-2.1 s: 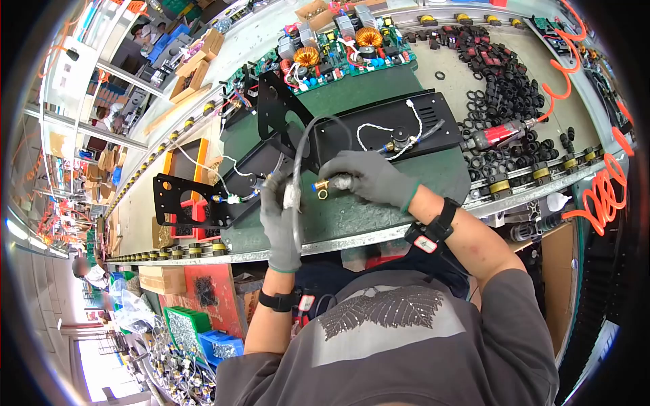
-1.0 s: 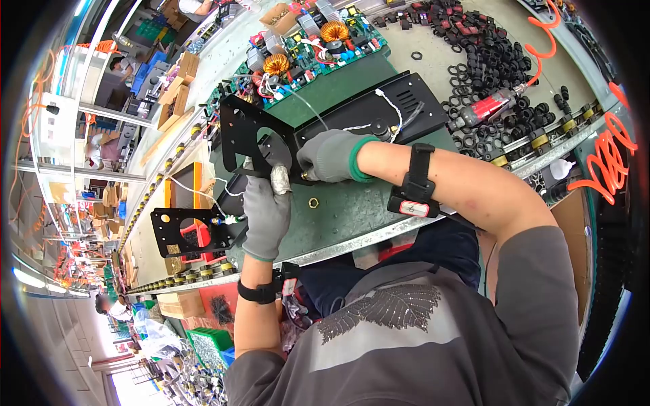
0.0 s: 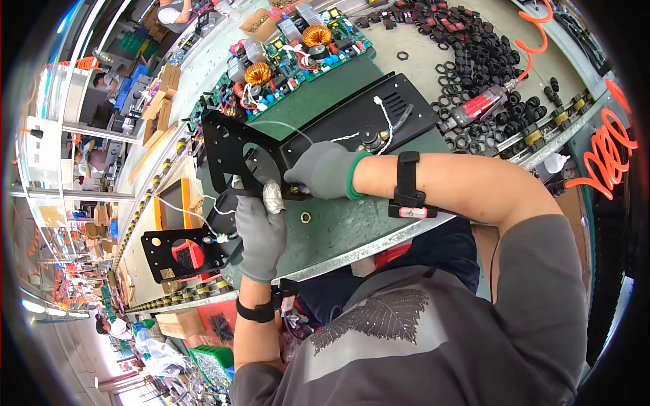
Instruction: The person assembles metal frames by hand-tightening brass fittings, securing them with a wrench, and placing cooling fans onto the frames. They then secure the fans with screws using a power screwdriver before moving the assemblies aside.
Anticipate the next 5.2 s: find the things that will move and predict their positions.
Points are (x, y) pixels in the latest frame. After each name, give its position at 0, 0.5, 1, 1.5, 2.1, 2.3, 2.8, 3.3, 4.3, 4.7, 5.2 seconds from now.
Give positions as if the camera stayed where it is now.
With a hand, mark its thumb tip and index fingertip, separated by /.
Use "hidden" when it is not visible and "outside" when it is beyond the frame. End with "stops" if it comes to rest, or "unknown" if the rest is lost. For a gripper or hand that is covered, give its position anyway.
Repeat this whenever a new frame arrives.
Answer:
black metal frame: (310, 137) (306, 142) (280, 172) (305, 152) (300, 151) (303, 153) stops
brass fitting with clear tubing: (300, 188) (296, 190) (279, 204) (283, 197) (284, 198) (289, 204) (298, 210) stops
brass hex nut: (306, 217) (306, 217) (306, 219) (278, 208) (289, 195) (296, 201) (299, 209) stops
left hand: (277, 191)/(242, 171) (263, 209)/(248, 192) (305, 221)/(295, 214) (273, 216)/(273, 203) (282, 198)/(279, 188) (287, 206)/(288, 196) (296, 221)/(294, 205) (301, 220)/(292, 206) (300, 217)/(283, 201) (302, 218)/(288, 204) (268, 224)/(253, 205)
right hand: (307, 188)/(299, 181) (296, 175)/(288, 163) (298, 182)/(285, 175) (299, 190)/(295, 181) (301, 190)/(294, 181) (310, 196)/(302, 186) (314, 203)/(307, 192) (313, 205)/(301, 194) stops

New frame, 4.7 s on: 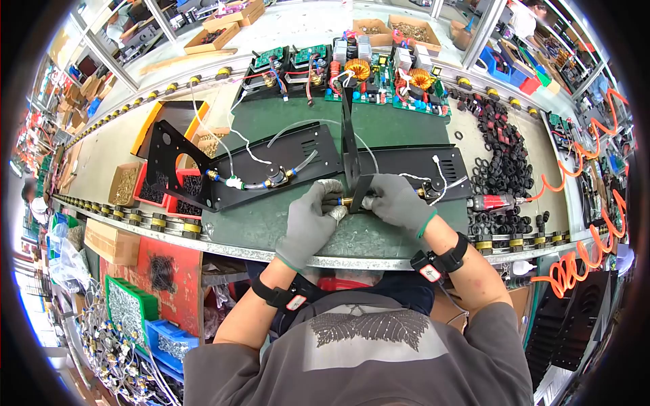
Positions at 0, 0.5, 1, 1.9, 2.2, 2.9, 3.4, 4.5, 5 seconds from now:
black metal frame: (384, 162) (385, 163) (384, 165) (382, 162) (380, 167) (373, 172) stops
black metal frame: (231, 171) (231, 171) (231, 171) (231, 171) (231, 171) (220, 160) (225, 162) stops
brass fitting with clear tubing: (213, 176) (213, 176) (213, 176) (213, 176) (213, 176) (209, 167) (211, 208) stops
left hand: (347, 209)/(341, 190) (328, 196)/(323, 172) (323, 191)/(332, 178) (348, 200)/(348, 193) (335, 214)/(322, 188) (205, 190)/(189, 178) (200, 214)/(207, 205) (167, 219)/(189, 212) (158, 221)/(181, 211)
right hand: (363, 202)/(355, 190) (361, 202)/(353, 192) (363, 203)/(354, 190) (360, 200)/(354, 189) (366, 202)/(368, 191) (213, 178)/(210, 166) (223, 206)/(211, 200) stops

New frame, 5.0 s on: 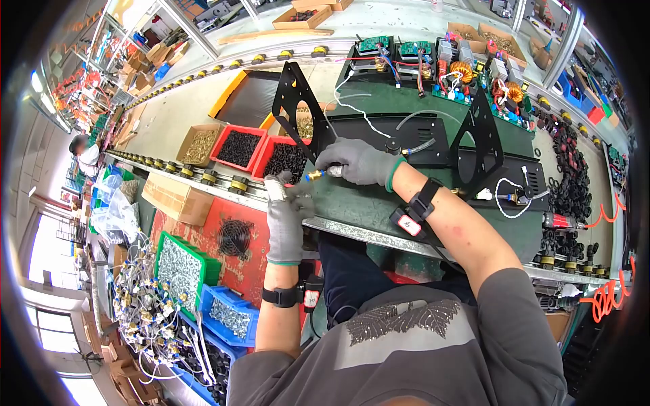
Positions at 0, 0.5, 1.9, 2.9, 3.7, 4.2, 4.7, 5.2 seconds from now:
brass fitting with clear tubing: (314, 176) (314, 176) (324, 165) (328, 173) (317, 175) stops
brass hex nut: hidden hidden (323, 189) (320, 190) (313, 176) (317, 175) (314, 175) hidden
left hand: (260, 179)/(283, 175) (276, 176)/(293, 174) (311, 142)/(293, 134) (324, 199)/(313, 182) (310, 177)/(312, 168) (313, 184)/(316, 173) (319, 179)/(314, 166) (316, 184)/(310, 163)
right hand: (331, 173)/(322, 168) (331, 174)/(321, 168) (341, 169)/(335, 163) stops

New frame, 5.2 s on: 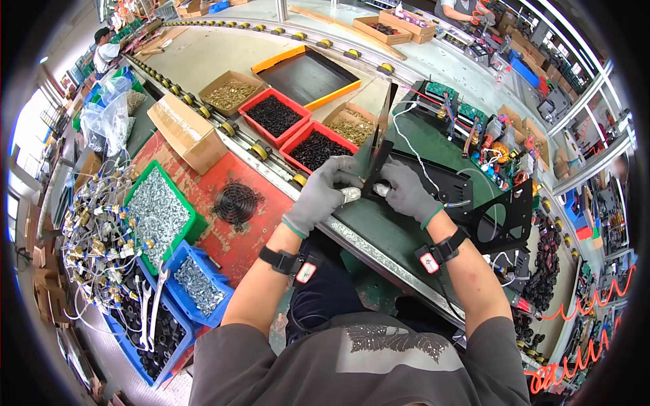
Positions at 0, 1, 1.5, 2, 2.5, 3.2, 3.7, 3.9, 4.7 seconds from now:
black metal frame: (398, 160) (388, 164) (387, 163) (385, 162) (383, 160) (393, 166) (398, 170) stops
steel combination wrench with ring end: (157, 307) (157, 307) (157, 307) (157, 307) (157, 307) (157, 307) (151, 291) (143, 293) (317, 293)
steel double open-ended wrench: (145, 315) (145, 315) (145, 315) (145, 315) (145, 315) (145, 315) (141, 303) (136, 302) (383, 245)
left hand: (361, 191)/(361, 168) (360, 178)/(362, 177) (365, 187)/(358, 181) (354, 199)/(355, 182) (361, 190)/(355, 185) (234, 224)/(221, 209) (153, 315)/(138, 305) (151, 312)/(139, 308) (353, 290)/(333, 290)
right hand: (378, 185)/(373, 177) (374, 190)/(373, 180) (371, 191)/(371, 187) (370, 186)/(367, 181) (368, 184)/(368, 177) (399, 187)/(400, 169) (393, 259)/(392, 245) (402, 263)/(400, 251) (362, 286)/(341, 266)

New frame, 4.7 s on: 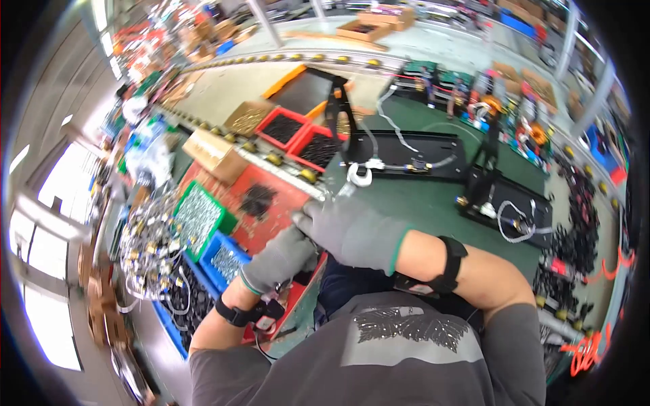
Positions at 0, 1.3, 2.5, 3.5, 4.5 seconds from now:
steel combination wrench with ring end: (303, 249) (303, 200) (284, 190) (297, 160) (335, 204)
steel double open-ended wrench: (340, 198) (356, 108) (345, 129) (342, 131) (348, 118)
left hand: (322, 239)/(315, 246) (299, 208)/(299, 215) (290, 187)/(284, 206) (310, 162)/(302, 171) (339, 214)/(326, 211)
right hand: (329, 234)/(308, 218) (351, 120)/(359, 127) (342, 128)/(343, 127) (341, 134)/(342, 132) (342, 127)/(347, 127)

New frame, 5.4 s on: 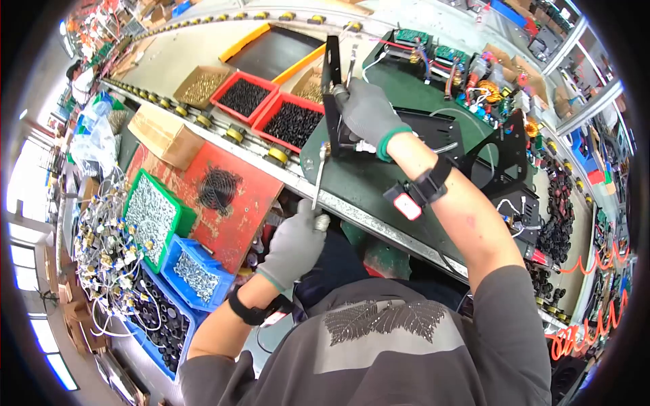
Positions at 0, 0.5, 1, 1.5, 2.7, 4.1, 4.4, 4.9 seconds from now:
black metal frame: (505, 181) (505, 181) (505, 181) (505, 181) (496, 173) (489, 181) stops
black metal frame: (366, 127) (380, 131) stops
brass hex nut: hidden (521, 212) hidden hidden (483, 200) (460, 194) (461, 194) (467, 196)
steel combination wrench with ring end: (316, 198) (384, 238) (446, 235) (444, 231) (445, 230) (433, 245) (435, 245) (452, 229)
steel double open-ended wrench: (348, 81) (588, 208) (513, 158) (494, 156) (485, 167) (480, 157) (483, 160) (483, 163)
left hand: (325, 217)/(311, 214) (387, 258)/(381, 259) (450, 252)/(438, 255) (448, 245)/(439, 250) (464, 235)/(447, 233) (426, 268)/(420, 255) (444, 255)/(432, 247) (456, 242)/(452, 233)
right hand: (338, 89)/(343, 104) (585, 202)/(579, 189) (513, 170)/(504, 171) (496, 167)/(489, 164) (483, 166)/(481, 162) (480, 157)/(479, 156) stops

